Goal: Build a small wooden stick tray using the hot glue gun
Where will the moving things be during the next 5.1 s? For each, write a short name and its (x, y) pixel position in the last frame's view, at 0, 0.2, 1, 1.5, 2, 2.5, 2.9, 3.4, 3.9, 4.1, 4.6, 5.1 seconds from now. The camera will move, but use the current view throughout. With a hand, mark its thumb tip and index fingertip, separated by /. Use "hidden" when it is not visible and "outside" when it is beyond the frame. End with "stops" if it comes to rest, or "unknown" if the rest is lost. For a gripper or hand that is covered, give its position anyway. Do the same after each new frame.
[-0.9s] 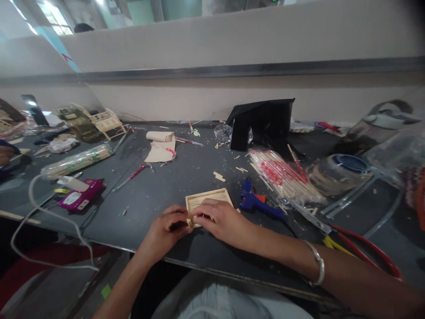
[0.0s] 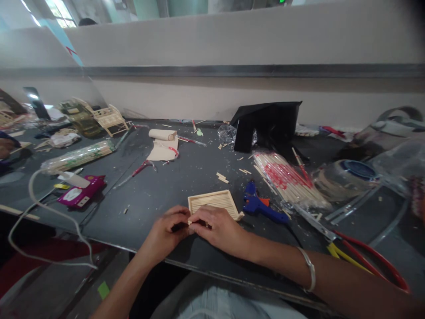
left hand: (193, 227)/(194, 229) (192, 227)/(194, 230) (195, 228)/(195, 229) (193, 231)/(194, 226) (194, 228)/(194, 230) (195, 229)/(196, 229) (193, 231)/(194, 228) (191, 234)/(195, 222) (189, 232)/(194, 218) (192, 229)/(194, 226) (193, 228)/(195, 228) (189, 231)/(194, 212)
right hand: (192, 226)/(188, 227) (191, 226)/(189, 228) (193, 228)/(189, 227) (195, 230)/(190, 228) (192, 228)/(189, 229) (192, 227)/(190, 229) (191, 232)/(190, 227) (226, 277)/(218, 273) (250, 237)/(245, 226) (246, 228)/(240, 217) (243, 225)/(238, 216) (240, 227)/(235, 220)

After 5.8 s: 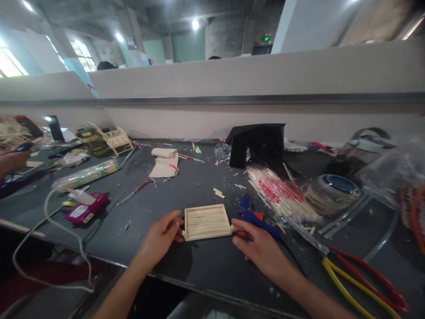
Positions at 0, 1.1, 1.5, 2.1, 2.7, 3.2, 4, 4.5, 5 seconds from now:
wooden stick tray: (207, 222) (228, 187) (225, 191) (220, 182) (232, 190) (230, 201) (223, 196) (219, 196) (210, 218)
left hand: (180, 220)/(180, 212) (209, 193)/(216, 185) (211, 195)/(214, 187) (213, 197)/(208, 193) (198, 183)/(202, 174) (212, 192)/(216, 185) (208, 188)/(214, 186) (207, 188)/(206, 184) (194, 210)/(188, 196)
right hand: (235, 237)/(229, 222) (259, 189)/(257, 177) (253, 193)/(251, 180) (236, 207)/(231, 203) (258, 195)/(254, 204) (254, 192)/(253, 205) (252, 203)/(242, 195) (243, 203)/(238, 195) (235, 224)/(227, 213)

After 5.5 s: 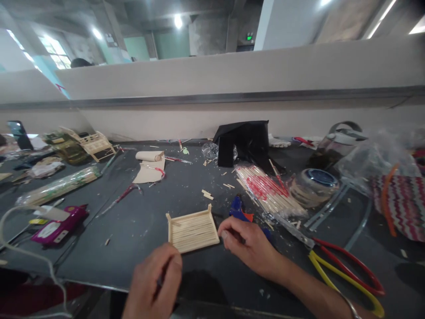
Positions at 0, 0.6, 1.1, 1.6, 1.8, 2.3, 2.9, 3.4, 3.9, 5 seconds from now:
wooden stick tray: (193, 231) (193, 231) (192, 232) (194, 231) (193, 232) (193, 232) (193, 232) (192, 224) (205, 194) (197, 202)
left hand: (178, 256)/(178, 267) (182, 234)/(182, 231) (172, 223)/(169, 209) (179, 218)/(179, 205) (174, 220)/(176, 205) (173, 219)/(176, 205) (172, 219)/(172, 205) (173, 211)/(169, 193) (191, 185)/(187, 180) (187, 185)/(187, 185)
right hand: (224, 233)/(221, 238) (224, 228)/(221, 229) (217, 211)/(213, 206) (210, 209)/(209, 211) (210, 208)/(209, 212) (210, 209)/(208, 213) (209, 213)/(210, 214) (211, 212)/(214, 216) (223, 187)/(221, 182) (222, 190)/(223, 199)

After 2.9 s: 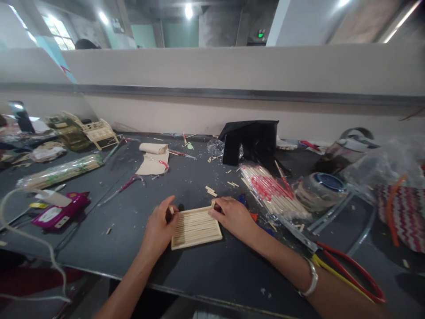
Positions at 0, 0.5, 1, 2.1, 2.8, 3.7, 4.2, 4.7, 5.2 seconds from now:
wooden stick tray: (196, 227) (196, 219) (211, 189) (203, 197) (203, 196) (202, 198) (205, 193) (207, 194) (203, 197)
left hand: (176, 213)/(175, 198) (177, 205)/(173, 187) (197, 180)/(192, 175) (193, 179)/(192, 180) (194, 180)/(193, 181) (192, 182)/(195, 180) (190, 178)/(196, 176) (196, 183)/(198, 178) (196, 185)/(198, 179)
right hand: (212, 209)/(213, 210) (215, 209)/(218, 213) (231, 184)/(228, 179) (228, 187)/(229, 196) (235, 183)/(238, 194) (227, 185)/(229, 197) (226, 186)/(229, 197) (230, 182)/(230, 195) (237, 179)/(237, 191)

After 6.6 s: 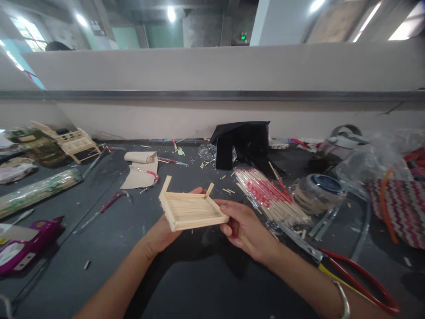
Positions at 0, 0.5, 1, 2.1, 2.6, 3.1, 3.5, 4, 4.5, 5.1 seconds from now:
wooden stick tray: (192, 211) (191, 202) (178, 195) (180, 204) (203, 212) (195, 209) (194, 201) (194, 207) (217, 206) (212, 220)
left hand: (192, 212)/(199, 191) (198, 214)/(197, 190) (166, 194)/(193, 187) (170, 194)/(207, 208) (194, 211)/(211, 209) (196, 212)/(211, 223) (192, 211)/(206, 203) (198, 221)/(218, 218) (213, 240)/(207, 212) (205, 239)/(214, 225)
right hand: (220, 206)/(209, 202) (215, 209)/(205, 206) (213, 214)/(207, 209) (217, 207)/(212, 201) (221, 204)/(216, 205) (214, 214)/(205, 198) (215, 210)/(208, 195) (213, 190)/(208, 194) unknown

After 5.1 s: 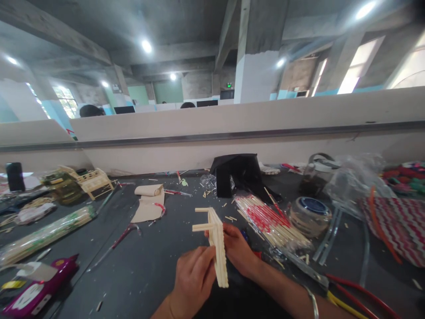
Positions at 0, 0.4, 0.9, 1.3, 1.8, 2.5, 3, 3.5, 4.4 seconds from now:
wooden stick tray: (218, 245) (220, 248) (204, 230) (199, 217) (184, 232) (195, 275) stops
left hand: (213, 267)/(220, 251) (213, 266)/(223, 254) (205, 250)/(203, 234) (179, 222)/(179, 214) (166, 213)/(176, 215) (192, 231)/(193, 243) (195, 230)/(198, 245) stops
right hand: (214, 227)/(209, 236) (214, 233)/(212, 240) (221, 218)/(217, 226) (223, 220)/(221, 221) (192, 253)/(199, 254) (202, 232)/(202, 228) (202, 233)/(201, 232) stops

